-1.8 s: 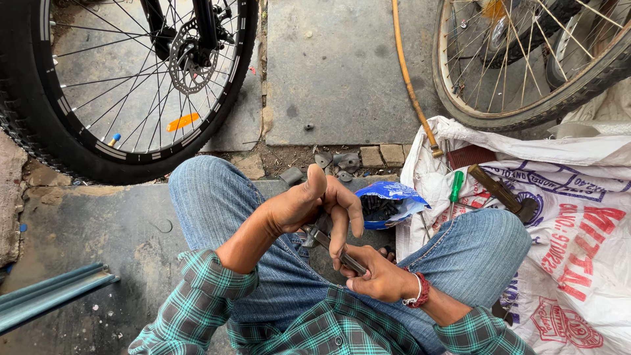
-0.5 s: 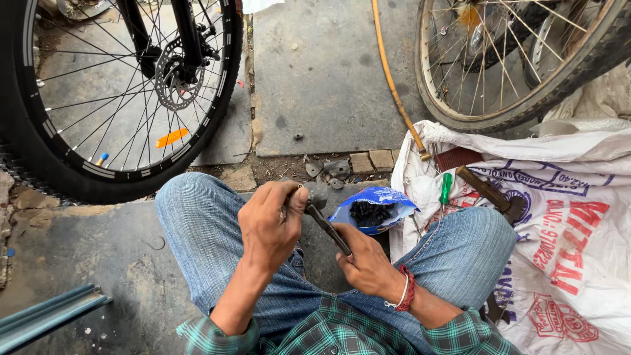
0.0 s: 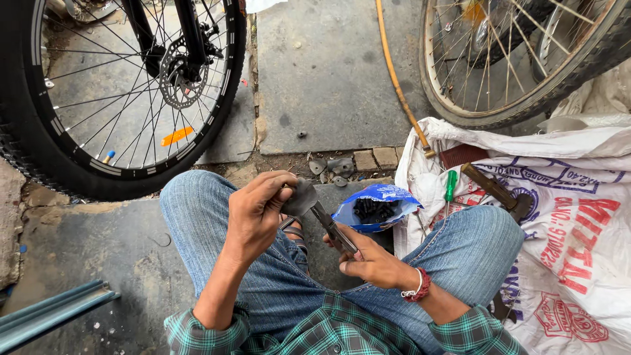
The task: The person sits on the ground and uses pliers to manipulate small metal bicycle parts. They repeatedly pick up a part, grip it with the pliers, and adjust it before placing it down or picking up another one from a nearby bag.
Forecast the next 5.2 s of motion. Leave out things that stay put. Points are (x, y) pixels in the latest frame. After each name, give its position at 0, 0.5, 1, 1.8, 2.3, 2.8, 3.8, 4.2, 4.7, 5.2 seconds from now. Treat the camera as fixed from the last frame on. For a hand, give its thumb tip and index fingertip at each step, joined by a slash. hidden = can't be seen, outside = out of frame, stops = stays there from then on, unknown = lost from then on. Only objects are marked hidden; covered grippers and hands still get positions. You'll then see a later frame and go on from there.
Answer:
metal pliers: (331, 227) (334, 230) (332, 229) (334, 227) (343, 230) (346, 224) (337, 231) (339, 264) (331, 265) (345, 246)
tube valve stem with dark rubber base: (299, 196) (310, 202) (312, 201) (313, 201) (335, 199) (336, 201) (309, 211) (314, 252) (332, 248) (330, 224)
left hand: (292, 189)/(292, 178) (301, 198)/(304, 188) (305, 200)/(308, 189) (306, 199)/(308, 190) (338, 201)/(331, 186) (315, 176)/(341, 175) (301, 187)/(320, 180) (341, 206)/(348, 233) (313, 190)/(361, 249) (317, 218)/(334, 206)
right hand: (345, 267)/(326, 226) (344, 263)/(329, 219) (339, 257)/(328, 221) (339, 246)/(335, 220) (338, 253)/(340, 247) (344, 229)/(346, 219) (348, 246)/(349, 232) (330, 273)/(328, 232) (335, 289)/(336, 284) (346, 285)/(334, 280)

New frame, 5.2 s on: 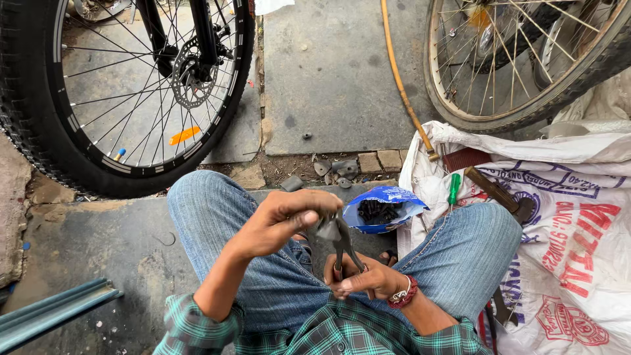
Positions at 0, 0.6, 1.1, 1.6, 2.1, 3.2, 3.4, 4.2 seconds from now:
metal pliers: (344, 248) (324, 255) (324, 244) (322, 235) (324, 237) (330, 232) (331, 225) (337, 238)
tube valve stem with dark rubber base: (329, 226) (310, 222) (291, 196) (300, 208) (304, 213) (316, 195) (322, 191) (305, 235)
left hand: (316, 220)/(334, 208) (299, 203)/(302, 201) (288, 191)/(292, 181) (302, 201)/(307, 187) (301, 201)/(304, 187) (314, 205)/(300, 179) (310, 202)/(313, 183) (308, 196)/(320, 202)
right hand: (345, 287)/(333, 282) (348, 294)/(307, 256) (332, 281)/(317, 252) (330, 271)/(319, 248) (325, 268)/(325, 256) (335, 251)/(337, 239) (340, 241)/(343, 230) (362, 220)/(365, 216)

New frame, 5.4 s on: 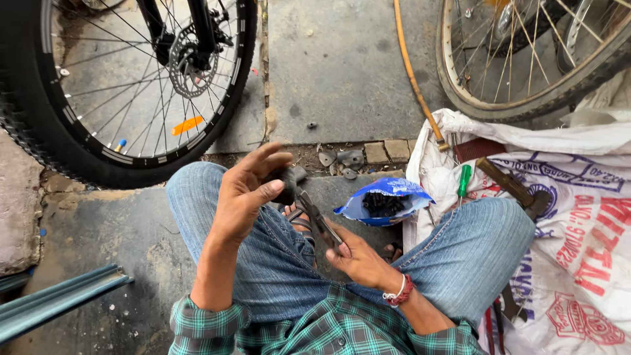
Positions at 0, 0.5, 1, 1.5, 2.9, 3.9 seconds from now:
metal pliers: (319, 222) (320, 225) (323, 224) (324, 224) (323, 229) (334, 235)
tube valve stem with dark rubber base: (286, 185) (289, 197) (297, 201) (311, 184) (300, 200) (316, 209)
left hand: (283, 186)/(280, 145) (291, 203)/(302, 144) (298, 202)/(308, 154) (309, 207)/(296, 166) (282, 184)/(298, 177) (303, 211)/(315, 193)
right hand: (327, 255)/(325, 219) (329, 252)/(322, 216) (335, 250)/(334, 228) (339, 254)/(331, 231) (334, 261)/(321, 239) (337, 273)/(325, 254)

